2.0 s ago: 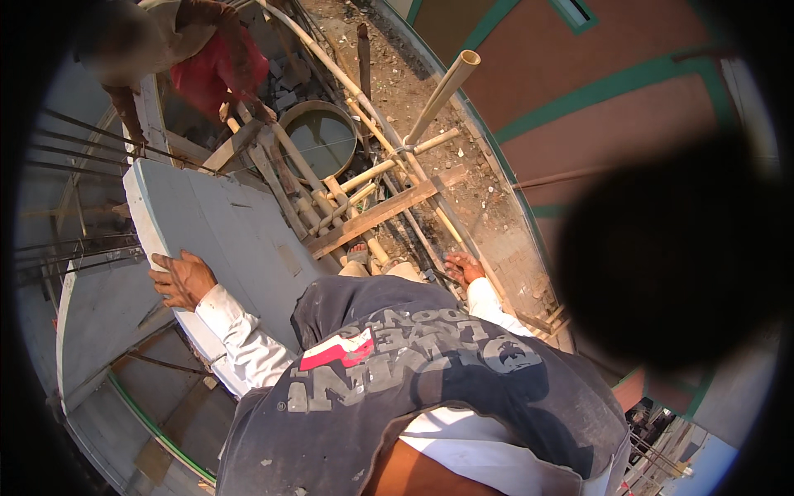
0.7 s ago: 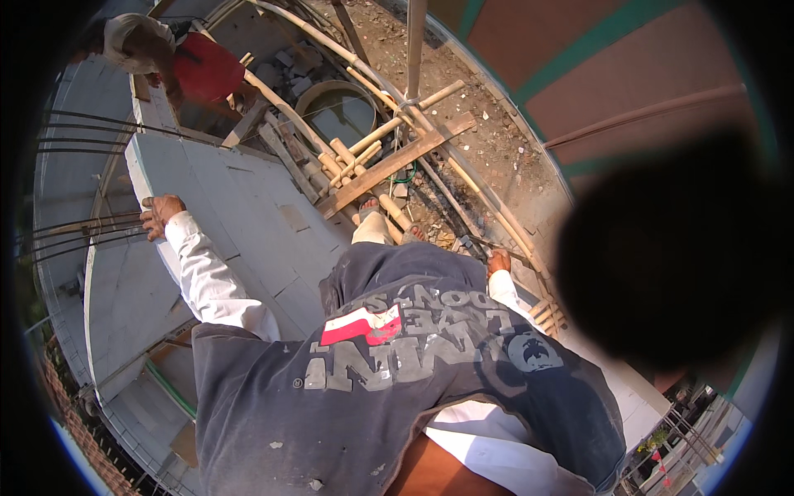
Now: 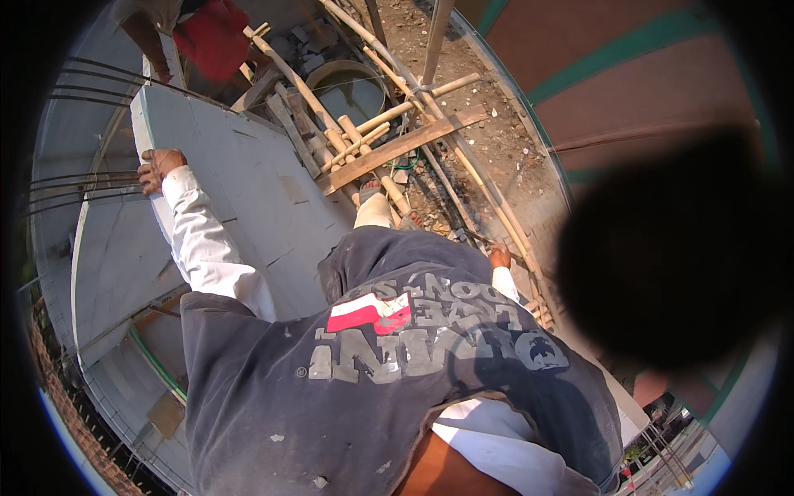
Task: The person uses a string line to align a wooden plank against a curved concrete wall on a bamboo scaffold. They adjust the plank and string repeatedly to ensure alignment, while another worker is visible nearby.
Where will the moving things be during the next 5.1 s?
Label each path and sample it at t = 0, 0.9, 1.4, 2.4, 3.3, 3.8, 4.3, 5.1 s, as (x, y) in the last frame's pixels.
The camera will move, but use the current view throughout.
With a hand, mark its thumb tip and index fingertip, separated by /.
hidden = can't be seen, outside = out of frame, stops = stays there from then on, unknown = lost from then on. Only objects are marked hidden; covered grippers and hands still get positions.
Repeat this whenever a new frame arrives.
left hand: (163, 153)/(143, 157) (175, 138)/(152, 142) (170, 146)/(148, 149) (431, 159)/(431, 160) (384, 144)/(396, 151) (382, 142)/(398, 147) (306, 141)/(300, 137) (176, 208)/(150, 216)
right hand: (494, 247)/(493, 245) (490, 255)/(492, 249) (486, 248)/(488, 242) (435, 175)/(432, 166) (397, 173)/(395, 168) (398, 165)/(395, 167) (453, 173)/(447, 180) (468, 245)/(465, 243)

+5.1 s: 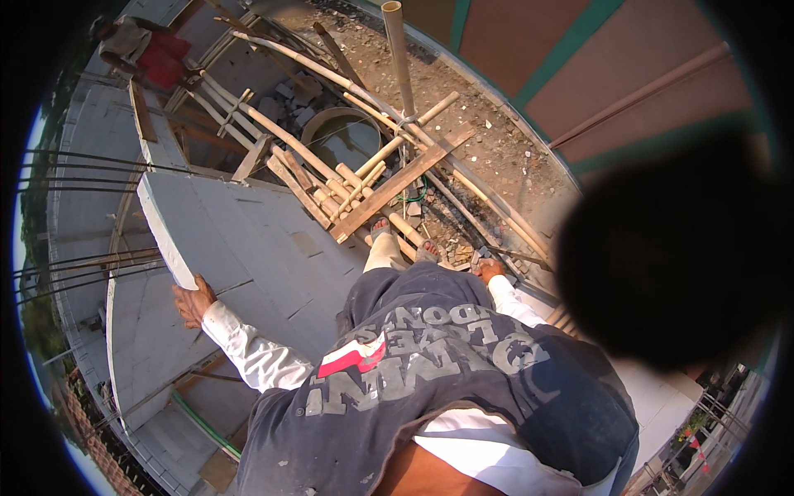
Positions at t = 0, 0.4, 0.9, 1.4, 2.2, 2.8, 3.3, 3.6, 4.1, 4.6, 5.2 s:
right hand: (481, 263)/(478, 262) (480, 256)/(480, 254) (477, 263)/(476, 265) (481, 263)/(479, 264) (480, 260)/(478, 260) (479, 261)/(476, 261) (481, 262)/(479, 261) (479, 261)/(477, 260) (479, 252)/(476, 252) (438, 204)/(435, 203) (417, 205)/(415, 205)

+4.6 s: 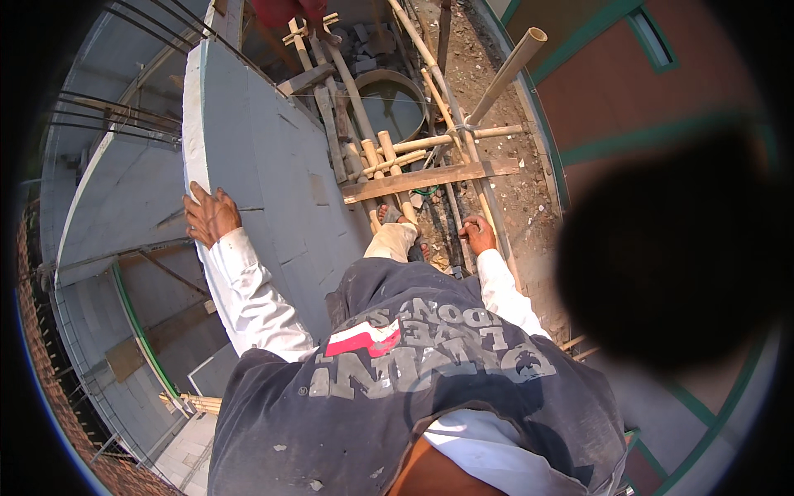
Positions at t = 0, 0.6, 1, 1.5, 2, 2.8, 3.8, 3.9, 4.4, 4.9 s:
thin white string line: hidden hidden hidden hidden (375, 94) (375, 94) (375, 94) (375, 94) (374, 94) (402, 50)
left hand: (217, 191)/(191, 183) (217, 193)/(190, 185) (227, 177)/(201, 168) (405, 186)/(413, 191) (342, 192)/(344, 198) (341, 228)/(347, 227) (401, 167)/(403, 171) (404, 161)/(405, 166) (393, 109)/(395, 110) (467, 78)/(472, 82)
right hand: (468, 224)/(465, 222) (453, 218)/(451, 216) (450, 212)/(448, 210) (408, 201)/(406, 191) (528, 45)/(540, 33) (529, 45)/(540, 32) (532, 40)/(540, 30) (530, 38)/(539, 29) (520, 30)/(534, 42) (518, 33)/(524, 37)

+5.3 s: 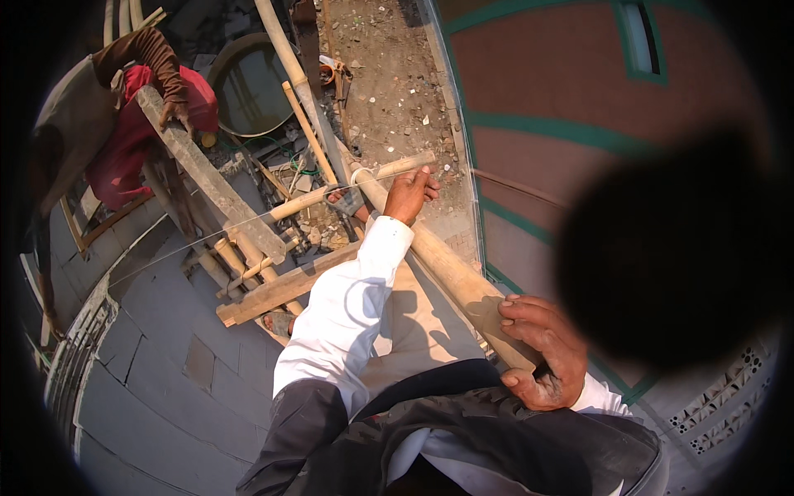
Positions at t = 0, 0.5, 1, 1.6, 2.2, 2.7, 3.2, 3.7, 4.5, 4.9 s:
thin white string line: (267, 212) (326, 180) (351, 159) (364, 159) (323, 176) (298, 192) (288, 189) (306, 170) (316, 164) (308, 164)
left hand: (424, 167)/(434, 173) (441, 152)/(452, 159) (439, 136)/(452, 141) (468, 192)/(465, 196) (538, 329)/(540, 294) (373, 307)/(373, 295) (297, 334)/(296, 321) (297, 268)/(294, 260) (317, 279)/(316, 273) (321, 278)/(318, 272)
right hand: (503, 373)/(510, 329) (482, 120)/(465, 125) (454, 129)/(443, 143) (475, 147)/(475, 149) (478, 143)/(479, 145) (483, 141)/(484, 142) (485, 135)/(489, 135) (496, 124)/(502, 125) stops

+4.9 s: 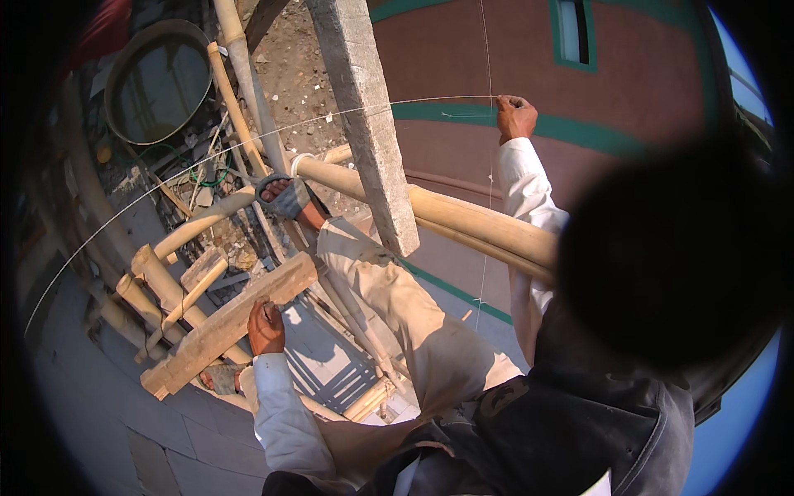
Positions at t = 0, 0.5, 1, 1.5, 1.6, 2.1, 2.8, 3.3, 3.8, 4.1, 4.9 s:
thin white string line: (248, 140) (238, 137) (235, 133) (113, 203) (111, 201) (90, 216) (216, 138) (226, 132) (230, 131) stops
left hand: (272, 309)/(265, 301) (272, 310)/(265, 302) (274, 311)/(266, 302) (283, 302)/(272, 293) (283, 301)/(272, 292) (285, 298)/(271, 289) (274, 306)/(269, 295) stops
right hand: (500, 98)/(503, 101) (501, 98)/(504, 102) (501, 94)/(505, 98) (509, 88)/(512, 92) (509, 87)/(513, 90) (509, 83)/(514, 87) (505, 84)/(509, 89) stops

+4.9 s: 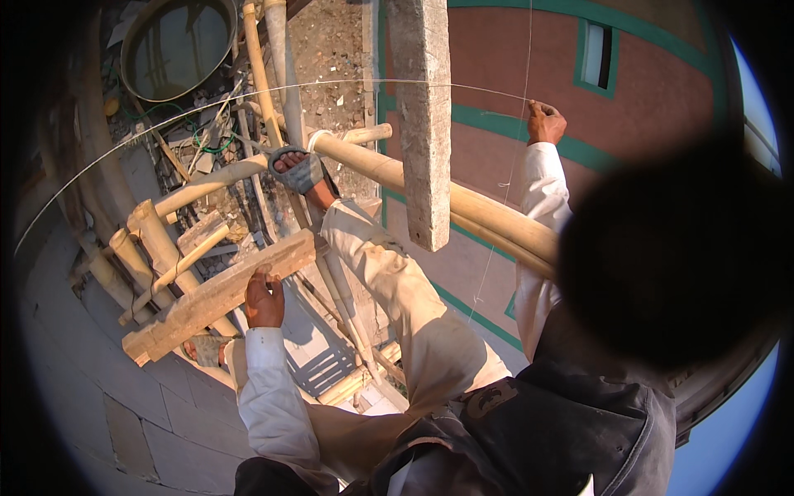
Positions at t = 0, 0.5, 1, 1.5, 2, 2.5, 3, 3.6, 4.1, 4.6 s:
thin white string line: (258, 92) (257, 88) (257, 85) (257, 83) (257, 83) (259, 82) (258, 78) stops

